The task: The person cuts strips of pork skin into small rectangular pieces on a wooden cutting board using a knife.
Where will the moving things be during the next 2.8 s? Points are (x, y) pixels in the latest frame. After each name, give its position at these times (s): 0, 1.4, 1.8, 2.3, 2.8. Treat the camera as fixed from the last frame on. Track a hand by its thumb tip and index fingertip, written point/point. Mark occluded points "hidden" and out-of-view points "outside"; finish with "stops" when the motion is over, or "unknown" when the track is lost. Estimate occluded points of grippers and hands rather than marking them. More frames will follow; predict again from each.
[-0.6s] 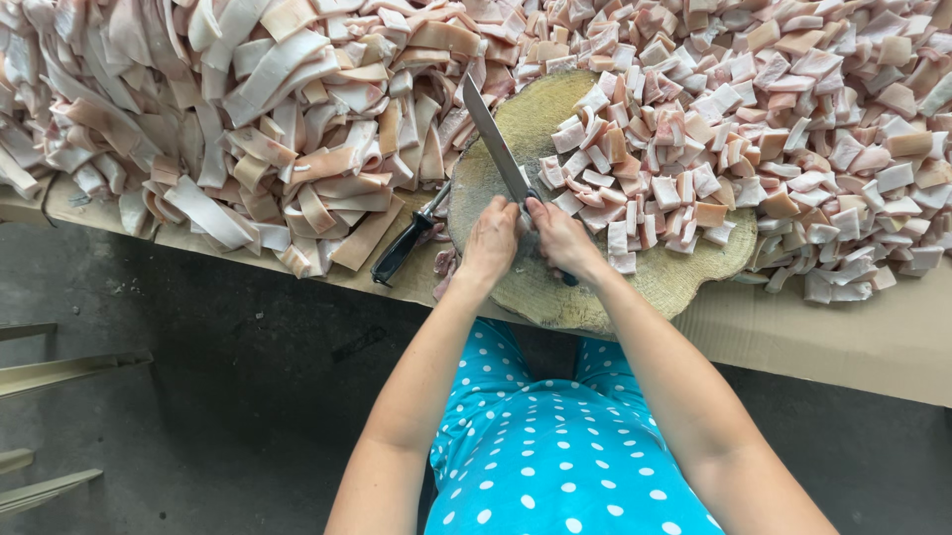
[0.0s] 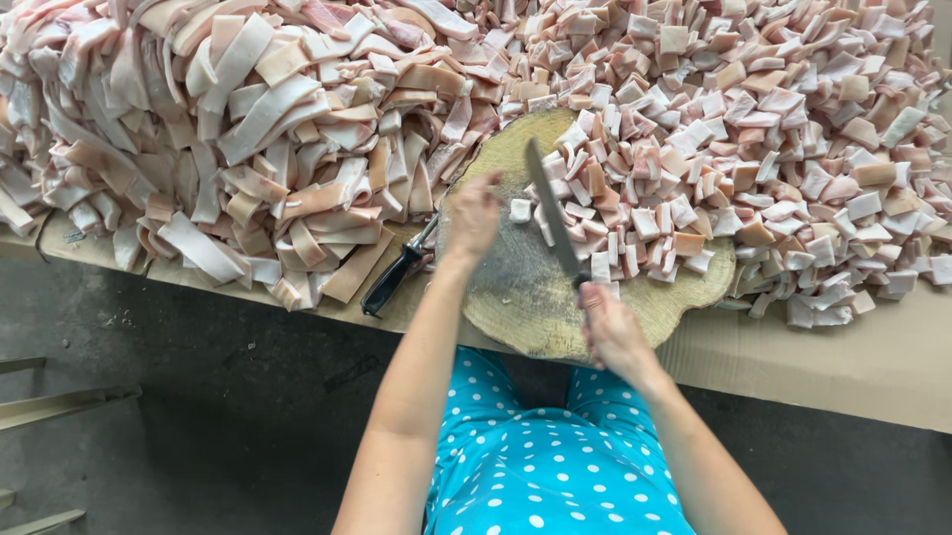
knife with black handle: (555, 223) (509, 222) (585, 241) (599, 248) (632, 217)
long pork skin strip: hidden (402, 189) (482, 258) stops
short pinkish-white pork skin strip: hidden (429, 139) (524, 205) (541, 199) (595, 227)
bunch of cut pork skin pieces: (602, 208) (602, 208) (626, 208) (637, 214) (669, 195)
left hand: (496, 195)/(500, 170) (423, 158)/(420, 145) (507, 215)/(506, 190) (527, 211)/(528, 183) (582, 241)/(591, 221)
right hand: (590, 285)/(580, 307) (537, 268)/(548, 280) (608, 294)/(616, 305) (623, 292)/(633, 298) (657, 264)/(661, 275)

